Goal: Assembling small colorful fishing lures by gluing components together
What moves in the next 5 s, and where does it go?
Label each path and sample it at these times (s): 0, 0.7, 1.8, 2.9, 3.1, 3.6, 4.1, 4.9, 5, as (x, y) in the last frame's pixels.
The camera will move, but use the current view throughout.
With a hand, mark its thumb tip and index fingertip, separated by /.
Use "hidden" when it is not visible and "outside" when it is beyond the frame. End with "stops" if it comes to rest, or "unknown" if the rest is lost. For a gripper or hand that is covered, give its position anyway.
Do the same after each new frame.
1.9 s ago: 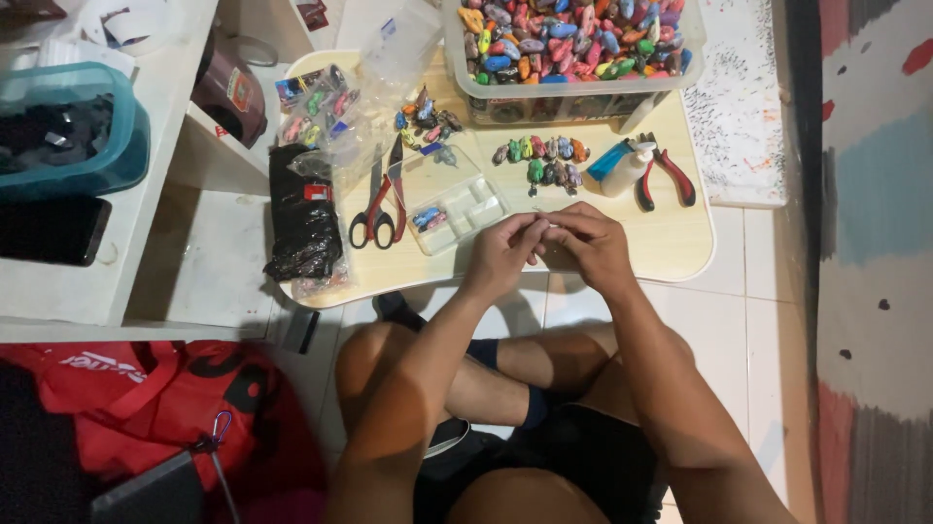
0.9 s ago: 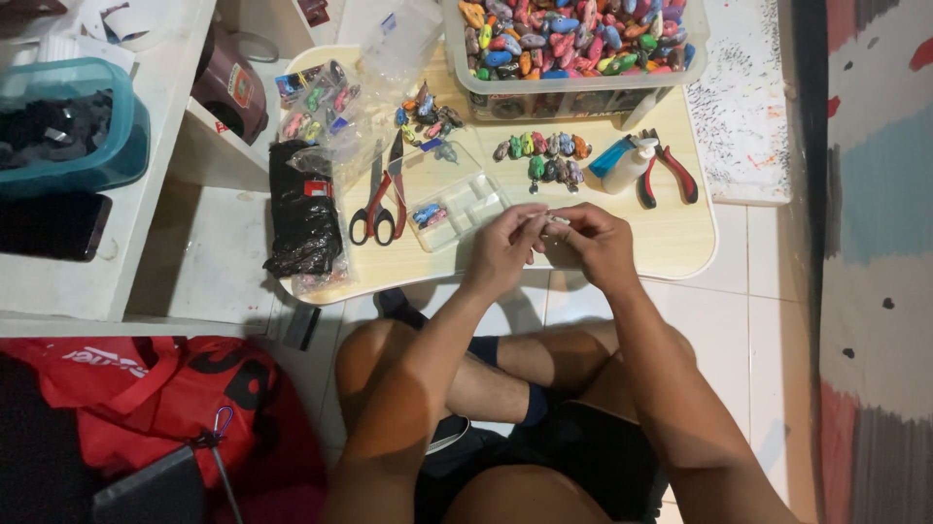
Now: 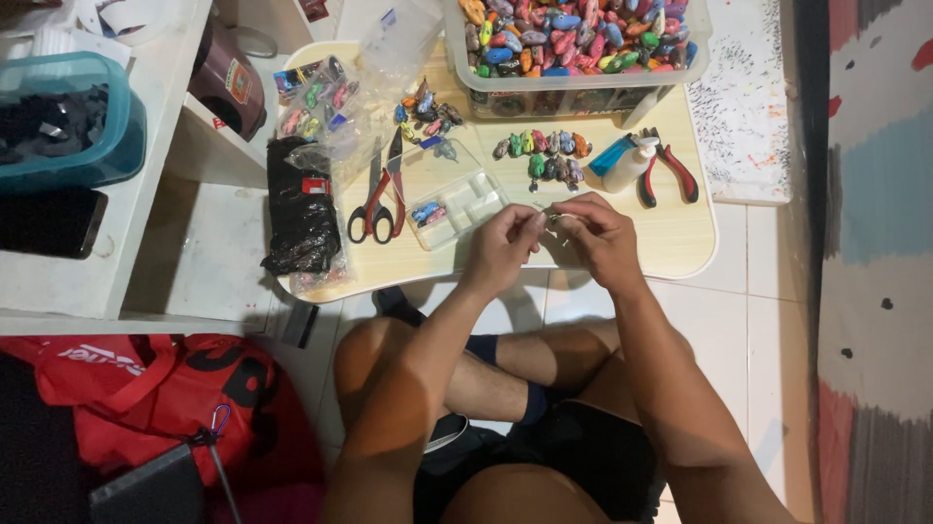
whitish patterned fishing lure: (555, 218) (550, 219) (452, 193) stops
green fishing lure: (536, 166) (536, 166) (536, 166) (541, 160) (544, 164) (564, 205) (561, 219) stops
left hand: (542, 217)/(544, 223) (553, 229)/(554, 209) (423, 223)/(417, 210) (424, 232)/(428, 209) (423, 231)/(427, 211) (558, 242)/(547, 209) (548, 219)/(551, 211) stops
right hand: (558, 218)/(555, 203) (568, 211)/(571, 210) (468, 194)/(458, 180) (531, 172)/(541, 160) (538, 173)/(548, 156) (568, 205)/(573, 200) (551, 228)/(551, 204) (546, 234)/(551, 216) (548, 235)/(556, 217)

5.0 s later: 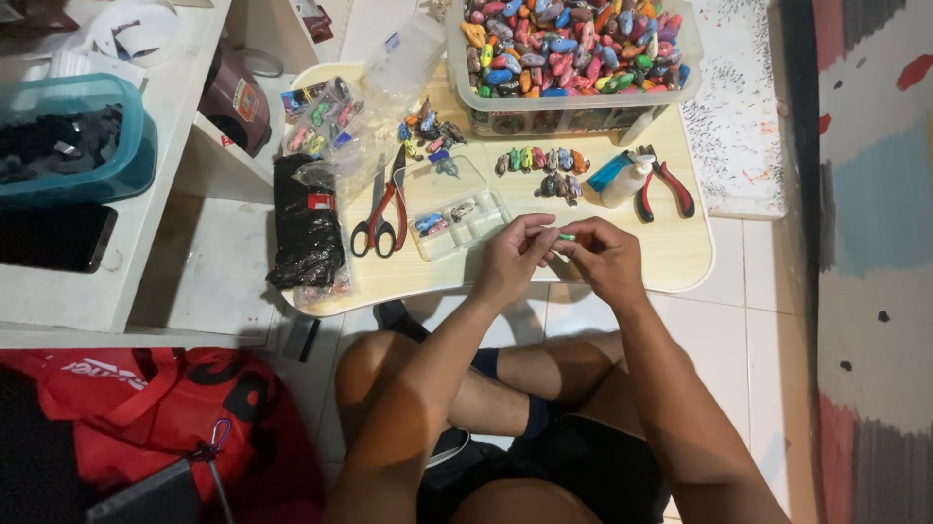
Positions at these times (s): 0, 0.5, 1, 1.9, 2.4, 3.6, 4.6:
green fishing lure: (566, 237) (568, 231) (562, 238) (562, 231) (566, 222) (474, 198) (473, 198)
left hand: (554, 232)/(552, 219) (552, 230)/(558, 219) (556, 231)/(561, 232) (566, 243)/(561, 213) (561, 234)/(561, 214) (438, 248)/(427, 225) (445, 199)/(451, 182)
right hand: (552, 249)/(560, 231) (560, 240)/(566, 226) (564, 236)/(566, 226) (569, 228)/(569, 222) (565, 231)/(568, 212) (493, 206)/(483, 191) (540, 190)/(549, 177)

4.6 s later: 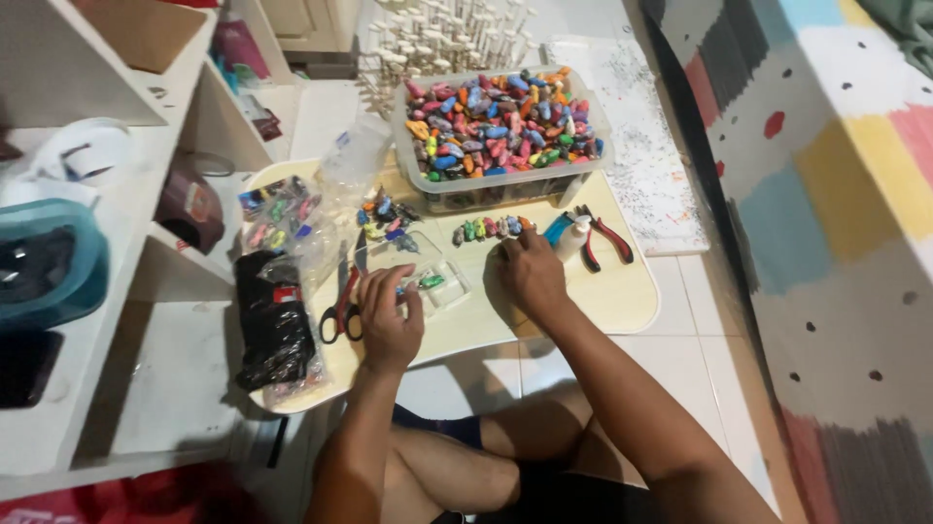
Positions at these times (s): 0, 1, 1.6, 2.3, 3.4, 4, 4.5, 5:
left hand: (410, 283)/(414, 267) (524, 300)/(522, 269) (524, 281)/(522, 275) (519, 278)/(521, 278) (515, 273)/(518, 264) (515, 279)/(517, 267) (510, 279)/(516, 274) (510, 278)/(516, 279)
right hand: (499, 260)/(505, 246) (520, 277)/(517, 272) (524, 292)/(518, 269) (516, 289)/(524, 272) (516, 282)/(521, 267) (519, 285)/(529, 271) (523, 284)/(520, 270) (520, 286)/(528, 276)

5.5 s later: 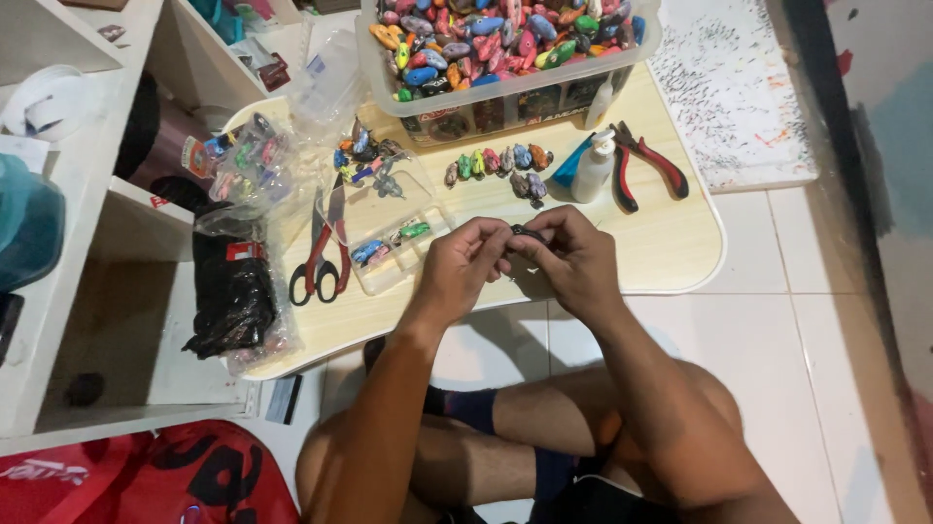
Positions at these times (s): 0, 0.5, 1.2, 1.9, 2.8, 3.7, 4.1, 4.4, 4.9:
black fishing lure: (525, 233) (519, 233) (520, 228) (526, 229) (476, 205) (480, 239) (478, 242) (466, 240) (473, 238)
clear compartment box with open lid: (397, 240) (397, 240) (397, 240) (397, 240) (397, 240) (397, 240) (406, 224) (413, 220) (423, 220)
left hand: (503, 234)/(513, 238) (518, 249)/(512, 242) (511, 244)/(510, 218) (511, 246)/(507, 224) (494, 240)/(497, 221) (450, 248)/(439, 218) (434, 246)/(410, 218) (442, 246)/(415, 220) (453, 252)/(429, 212)
right hand: (514, 242)/(530, 229) (523, 235)/(523, 222) (530, 234)/(527, 214) (526, 242)/(521, 218) (513, 235)/(508, 213) (522, 229)/(517, 208) (520, 231)/(517, 210) (510, 233)/(505, 212) (510, 226)/(504, 208)

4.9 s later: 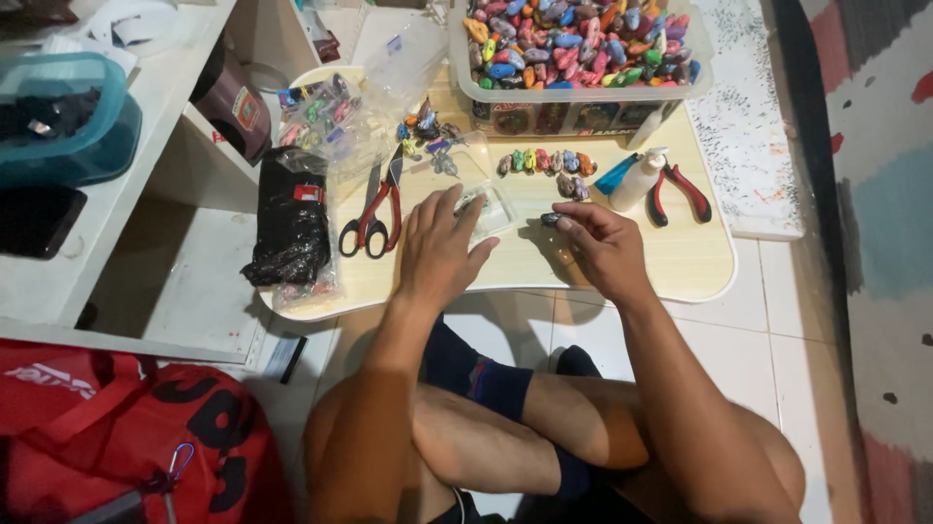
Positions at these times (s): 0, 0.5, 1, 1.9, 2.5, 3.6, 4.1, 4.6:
black fishing lure: (553, 218) (546, 227) (524, 216) (443, 234) (434, 231) stops
brown fishing lure: (566, 183) (566, 183) (566, 183) (566, 183) hidden (524, 232) (518, 233) (528, 243)
clear compartment box with open lid: (475, 204) (465, 221) (464, 216) (466, 206) (472, 215) (458, 218) stops
left hand: (493, 240)/(479, 199) (480, 261)/(451, 190) (480, 260)/(437, 195) (464, 265)/(439, 197) (484, 255)/(452, 205) (527, 241)/(529, 224) (517, 234)/(527, 233) (516, 235)/(525, 238)
right hand: (560, 223)/(557, 206) (560, 236)/(554, 218) (545, 225)/(544, 210) (465, 244)/(456, 233) (574, 188)/(578, 183) (534, 240)/(531, 224) (523, 247)/(521, 229) (523, 251)/(527, 234)

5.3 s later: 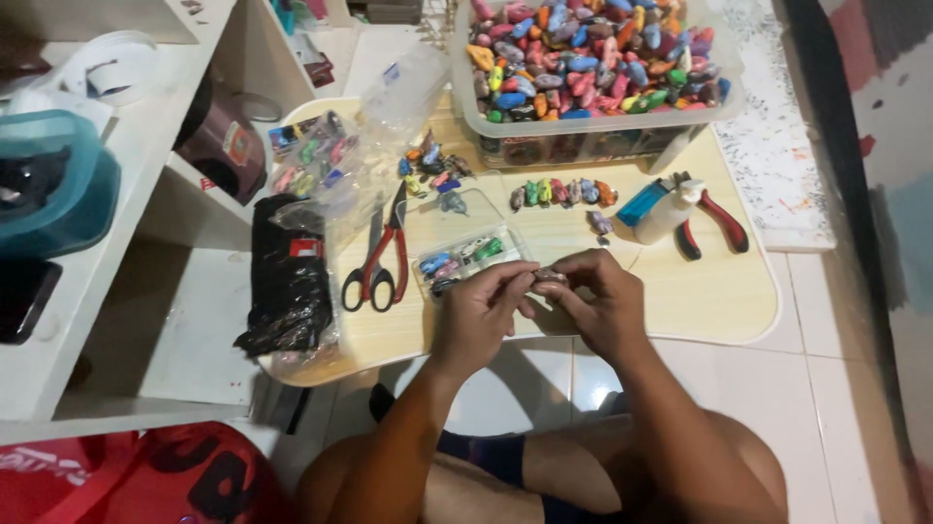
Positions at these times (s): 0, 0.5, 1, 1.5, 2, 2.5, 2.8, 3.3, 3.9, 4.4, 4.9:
brown fishing lure: (548, 275) (547, 281) (547, 284) (536, 274) (531, 247) (506, 263) (513, 257) stops
lavender fishing lure: (599, 223) (599, 223) (599, 223) (599, 223) (599, 223) (599, 223) (588, 231) (569, 245) (514, 283) (526, 280) (529, 280)
clear compartment box with open lid: (465, 253) (465, 253) (465, 253) (465, 253) (476, 249) (473, 248) (482, 244) (475, 244) stops
left hand: (523, 278)/(537, 268) (525, 281)/(538, 284) (543, 291)/(540, 279) (528, 283)/(529, 266) (462, 263)/(464, 244) (467, 266)/(475, 248) (467, 267)/(478, 252) (483, 273)/(487, 260) (517, 293)/(510, 253) (512, 288)/(513, 265) (507, 284)/(518, 264)
right hand: (541, 287)/(557, 265) (541, 294)/(556, 282) (544, 287)/(553, 279) (535, 286)/(538, 270) (531, 260)/(537, 242) (510, 266)/(506, 263) (571, 246)/(575, 226) (563, 266)/(561, 235) (528, 294)/(515, 276) (525, 296)/(524, 278) (525, 294)/(525, 275)

